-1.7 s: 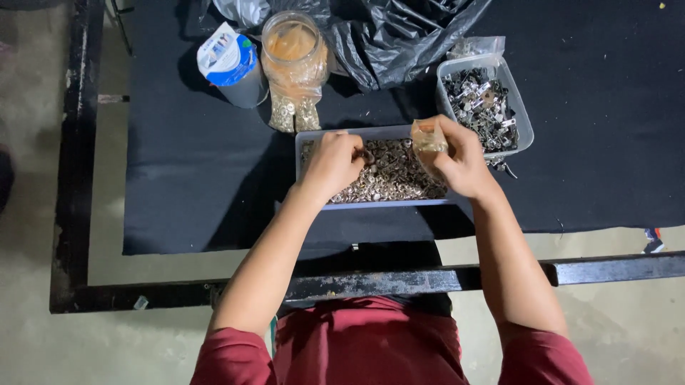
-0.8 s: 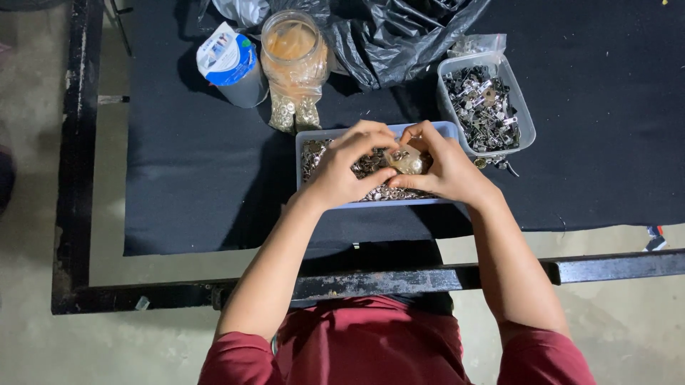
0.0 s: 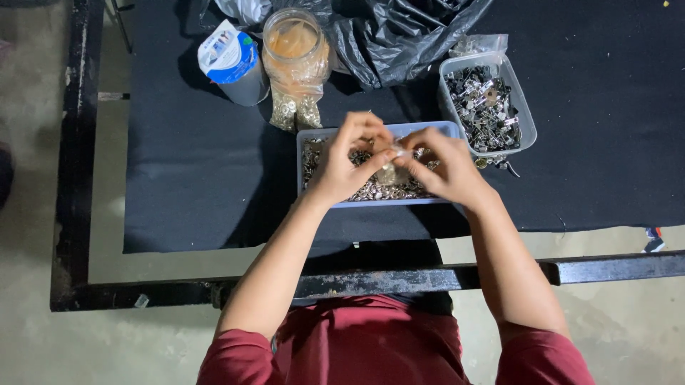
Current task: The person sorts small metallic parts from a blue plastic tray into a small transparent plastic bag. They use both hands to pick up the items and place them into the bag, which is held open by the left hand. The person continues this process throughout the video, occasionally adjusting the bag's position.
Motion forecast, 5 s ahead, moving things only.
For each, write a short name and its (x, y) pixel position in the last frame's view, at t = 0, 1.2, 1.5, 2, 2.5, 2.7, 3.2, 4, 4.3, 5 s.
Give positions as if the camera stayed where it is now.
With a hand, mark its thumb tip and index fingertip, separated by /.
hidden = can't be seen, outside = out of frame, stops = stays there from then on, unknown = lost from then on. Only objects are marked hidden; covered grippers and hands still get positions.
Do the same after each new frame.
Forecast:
small clear plastic bag filled with metal parts: (391, 166) (384, 164) (383, 165) (380, 162) (379, 149) (380, 149) (379, 158) (379, 149) (379, 157) (379, 146)
left hand: (394, 154)/(384, 126) (389, 158)/(388, 131) (386, 155)/(385, 136) (385, 151)/(385, 143) (374, 134)/(376, 133) (375, 138)/(377, 137) (382, 148)/(385, 145) (375, 137)/(380, 135) (382, 142)/(388, 142) (371, 137)/(379, 138)
right hand: (401, 160)/(405, 149) (396, 171)/(393, 163) (396, 169)/(397, 164) (395, 169)/(396, 163) (411, 145)/(401, 145) (405, 149)/(400, 151) (394, 163)/(393, 152) (398, 152)/(391, 151) (396, 159)/(392, 150) (409, 141)/(405, 139)

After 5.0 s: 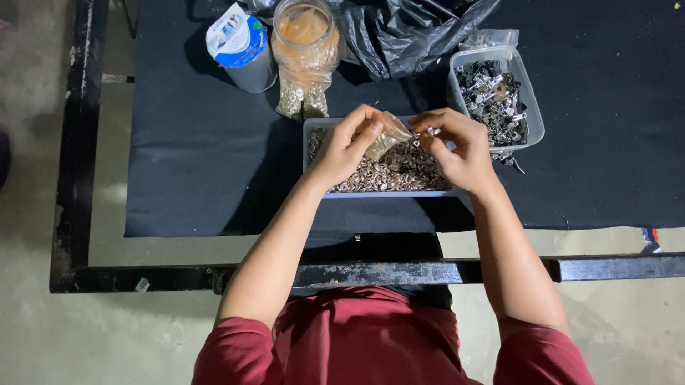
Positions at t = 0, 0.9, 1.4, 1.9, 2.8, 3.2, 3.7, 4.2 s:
small clear plastic bag filled with metal parts: (387, 136) (388, 146) (400, 144) (398, 142) (422, 130) (421, 128) (416, 133) (413, 132)
left hand: (380, 126)/(387, 128) (384, 132)/(394, 126) (395, 141)/(400, 135) (389, 134)/(390, 133) (370, 155)/(377, 150) (363, 150)/(377, 145) (366, 154)/(374, 151) (362, 156)/(367, 152)
right hand: (418, 131)/(415, 129) (401, 141)/(404, 134) (407, 138)/(413, 134) (404, 145)/(424, 119) (414, 148)/(407, 123) (406, 141)/(411, 121) (402, 146)/(404, 121) (399, 147)/(404, 124)

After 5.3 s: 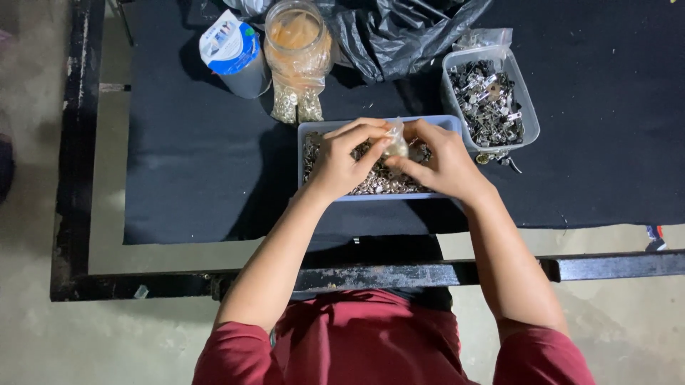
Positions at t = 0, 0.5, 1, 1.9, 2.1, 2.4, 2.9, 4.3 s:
small clear plastic bag filled with metal parts: (395, 143) (391, 150) (438, 131) (408, 140) (407, 140) (417, 147) (398, 143) (387, 158)
left hand: (387, 141)/(391, 140) (387, 139)/(393, 133) (396, 156)/(401, 153) (376, 153)/(387, 140) (383, 159)/(388, 148) (376, 149)/(384, 144) (376, 135)/(379, 129) (387, 147)/(386, 142)
right hand: (386, 161)/(394, 136) (386, 167)/(390, 135) (437, 131)/(429, 117) (397, 163)/(403, 140) (396, 156)/(413, 149) (398, 154)/(399, 143) (387, 163)/(406, 150) (394, 147)/(391, 148)

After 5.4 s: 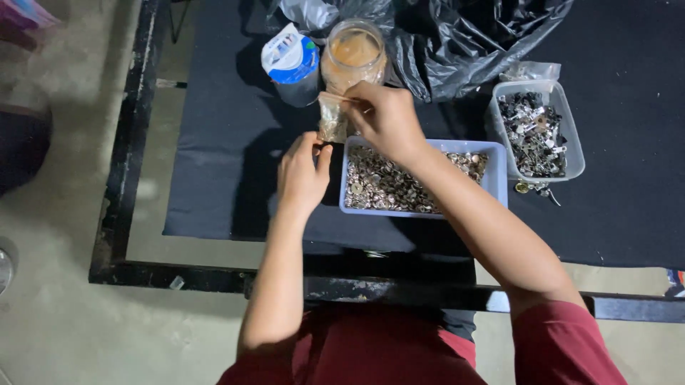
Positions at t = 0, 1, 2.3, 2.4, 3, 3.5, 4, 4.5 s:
small clear plastic bag, nearly empty: hidden hidden (423, 160) (416, 181) (422, 147) (417, 171) (411, 164) (435, 153)
left hand: (328, 148)/(322, 144) (363, 155)/(366, 145) (418, 143)/(431, 128) (423, 166)/(436, 140) (405, 158)/(402, 134) (414, 170)/(425, 149) (420, 182)/(416, 181) (424, 162)/(418, 131)
right hand: (349, 104)/(343, 98) (410, 137)/(411, 126) (446, 181)/(461, 133) (433, 175)/(431, 158) (448, 149)/(469, 139) (423, 176)/(431, 166) (414, 192)/(424, 183) (459, 168)/(470, 151)

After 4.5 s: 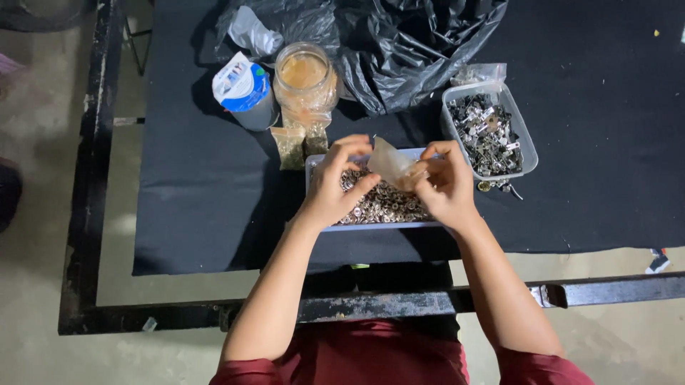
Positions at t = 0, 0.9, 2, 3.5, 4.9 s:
small clear plastic bag, nearly empty: (392, 165) (395, 184) (379, 187) (370, 186) (368, 182)
left hand: (379, 176)/(370, 147) (395, 194)/(407, 158) (394, 199)/(397, 166) (385, 198)/(386, 174) (382, 189)/(382, 167)
right hand: (417, 176)/(425, 159) (404, 182)/(406, 175) (389, 183)/(388, 188) (384, 200)/(384, 184) (388, 193)/(385, 182)

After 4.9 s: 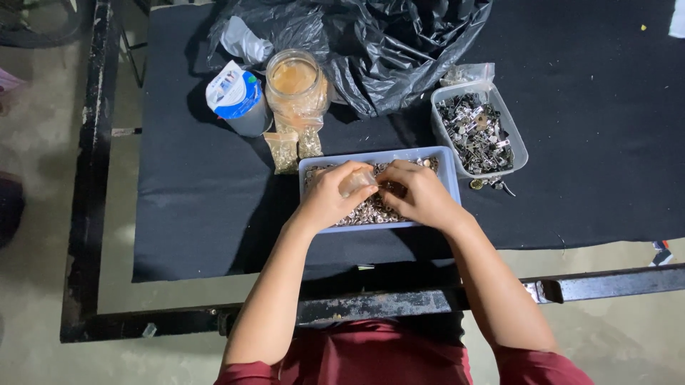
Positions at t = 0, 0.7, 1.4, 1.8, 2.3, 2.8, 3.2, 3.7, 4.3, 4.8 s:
small clear plastic bag, nearly empty: (359, 183) (360, 184) (359, 182) (357, 190) (354, 193) (353, 191) (336, 174) stops
left hand: (373, 189)/(372, 168) (374, 188)/(372, 170) (372, 188)/(372, 169) (365, 196)/(363, 184) (369, 201)/(370, 188) (368, 198)/(372, 184) (352, 174)/(355, 162) stops
right hand: (380, 194)/(377, 182) (382, 189)/(379, 180) (386, 178)/(382, 172) (381, 188)/(375, 183) (376, 191)/(375, 186) (378, 188)/(369, 189) (362, 205)/(364, 183) (372, 189)/(370, 184) (367, 213)/(363, 194) (374, 198)/(372, 191)

